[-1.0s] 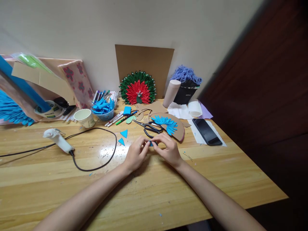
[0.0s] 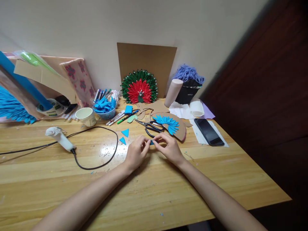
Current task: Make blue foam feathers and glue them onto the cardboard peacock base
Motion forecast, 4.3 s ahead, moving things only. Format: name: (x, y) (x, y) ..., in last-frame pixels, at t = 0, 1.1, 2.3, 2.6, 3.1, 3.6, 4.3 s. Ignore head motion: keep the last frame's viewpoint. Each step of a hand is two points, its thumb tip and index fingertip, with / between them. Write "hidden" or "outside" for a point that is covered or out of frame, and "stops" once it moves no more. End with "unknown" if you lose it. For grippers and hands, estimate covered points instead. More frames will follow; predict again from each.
right hand: (155, 142)/(153, 141) (155, 141)/(153, 141) (154, 142)/(154, 142) (152, 141)/(155, 138) (152, 144)/(153, 144) (159, 138)/(155, 135) (155, 140)/(155, 141)

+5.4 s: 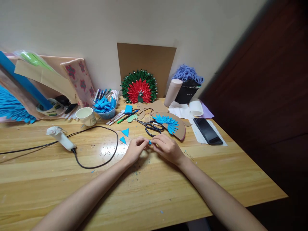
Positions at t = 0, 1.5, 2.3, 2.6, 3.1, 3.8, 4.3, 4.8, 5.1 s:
left hand: (150, 140)/(150, 147) (148, 138)/(151, 142) (151, 140)/(152, 145) (151, 140)/(152, 144) (151, 143)/(149, 147) (150, 140)/(149, 146) (151, 142)/(152, 141) (152, 143)/(153, 146) (151, 141)/(151, 146)
right hand: (154, 144)/(150, 145) (157, 139)/(156, 140) (154, 142)/(153, 141) (154, 140)/(153, 139) (153, 142)/(154, 143) (155, 142)/(152, 137) (155, 138)/(155, 139) (154, 142)/(152, 143) (154, 145)/(150, 144)

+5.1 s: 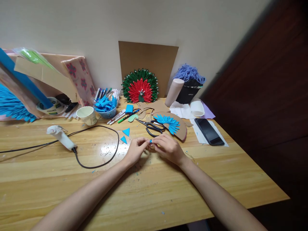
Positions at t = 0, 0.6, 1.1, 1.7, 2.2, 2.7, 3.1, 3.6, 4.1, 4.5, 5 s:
left hand: (152, 141)/(152, 147) (152, 140)/(152, 144) (152, 142)/(153, 144) (152, 141)/(152, 141) (151, 141)/(151, 143) (150, 139)/(149, 140) (153, 142)/(152, 141) (153, 141)/(155, 140) (152, 140)/(153, 141) (151, 139)/(151, 141) (151, 139)/(151, 140)
right hand: (155, 146)/(151, 144) (155, 142)/(152, 141) (156, 141)/(153, 140) (155, 141)/(153, 141) (154, 142)/(153, 143) (155, 139)/(153, 135) stops

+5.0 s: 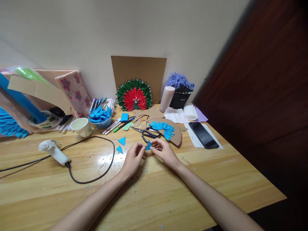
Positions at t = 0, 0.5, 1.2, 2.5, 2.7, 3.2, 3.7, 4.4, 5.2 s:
small blue foam piece: (148, 146) (133, 157) (27, 162) (39, 163) (40, 163) (40, 163) (37, 163) (41, 164) (34, 165)
white hot glue gun: (53, 150) (53, 150) (50, 155) (58, 161) (58, 161) (60, 160) stops
left hand: (146, 147)/(146, 148) (131, 153)/(131, 154) (19, 159)/(26, 160) (33, 161)/(39, 161) (34, 160)/(39, 161) (34, 160)/(40, 161) (31, 160)/(37, 162) (37, 161)/(42, 162) (27, 162)/(34, 163)
right hand: (150, 148)/(149, 145) (135, 154)/(134, 157) (50, 163)/(56, 163) (58, 171)/(64, 177) (58, 171)/(64, 178) (58, 171)/(65, 176) (58, 169)/(64, 172) (60, 169)/(66, 175) (56, 167)/(62, 173)

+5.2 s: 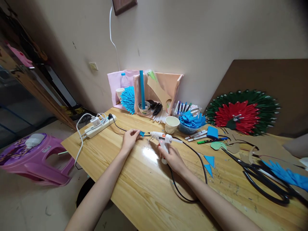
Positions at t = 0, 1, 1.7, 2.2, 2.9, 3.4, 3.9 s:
small blue foam piece: (142, 133) (231, 176) (280, 185) (281, 185) (278, 183) (280, 184) (281, 184)
white hot glue gun: (162, 140) (156, 127) stops
left hand: (142, 130)/(141, 132) (237, 170)/(225, 171) (280, 178)/(269, 179) (279, 178)/(270, 180) (279, 178)/(268, 180) (280, 178)/(272, 179) (281, 179)/(271, 178)
right hand: (159, 146)/(159, 152) (261, 184)/(257, 179) (286, 194)/(289, 189) (292, 195)/(291, 192) (291, 193)/(288, 191) (292, 194)/(288, 192) (294, 195)/(291, 194)

